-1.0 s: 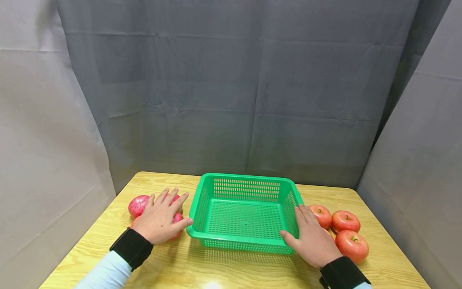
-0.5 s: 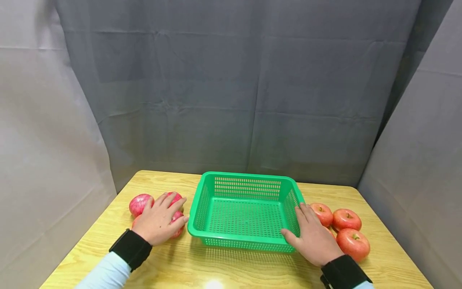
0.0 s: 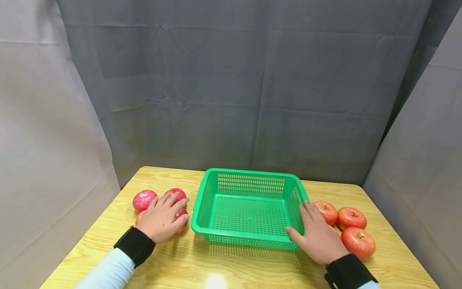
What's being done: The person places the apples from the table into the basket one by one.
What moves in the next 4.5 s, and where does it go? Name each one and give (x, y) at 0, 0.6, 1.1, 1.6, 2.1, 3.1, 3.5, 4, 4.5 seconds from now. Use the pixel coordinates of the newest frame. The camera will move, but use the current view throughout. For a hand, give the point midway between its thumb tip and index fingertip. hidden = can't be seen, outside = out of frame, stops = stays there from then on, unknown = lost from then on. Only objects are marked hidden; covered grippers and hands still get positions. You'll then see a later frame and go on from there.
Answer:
dark red apple: (178, 221) (178, 221) (178, 221) (178, 221) (178, 221) (180, 221) (181, 219) (181, 216) (181, 211)
left hand: (197, 206) (196, 209) (196, 211) (195, 214) (195, 215) (197, 216) (196, 215) (197, 212) (197, 208)

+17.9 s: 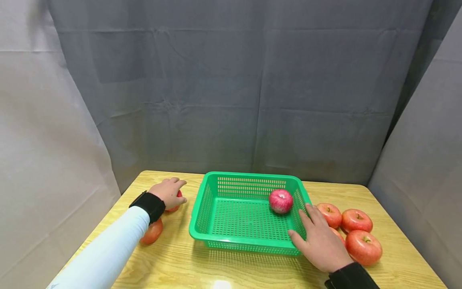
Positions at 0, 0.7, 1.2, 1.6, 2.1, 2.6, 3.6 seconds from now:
dark red apple: (173, 201) (173, 201) (173, 200) (173, 200) (174, 201) (174, 201) (186, 184)
left hand: (194, 190) (190, 191) (188, 193) (188, 195) (188, 196) (189, 196) (198, 181)

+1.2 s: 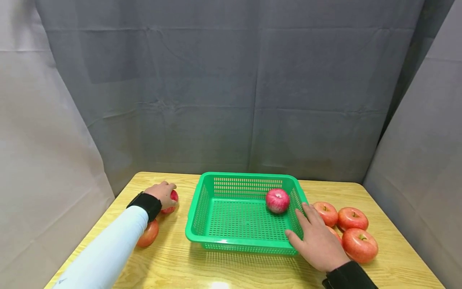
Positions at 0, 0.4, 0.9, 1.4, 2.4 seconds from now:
dark red apple: (168, 201) (168, 201) (170, 202) (170, 202) (181, 185)
left hand: (184, 194) (184, 196) (184, 197) (185, 197) (194, 181)

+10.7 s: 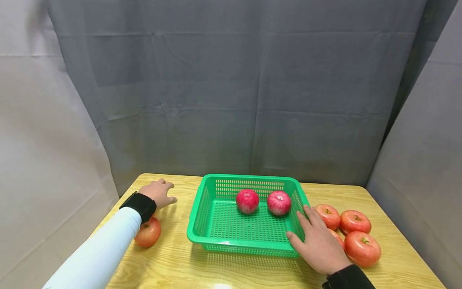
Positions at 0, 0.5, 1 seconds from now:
left hand: (183, 193) (167, 198) (165, 203)

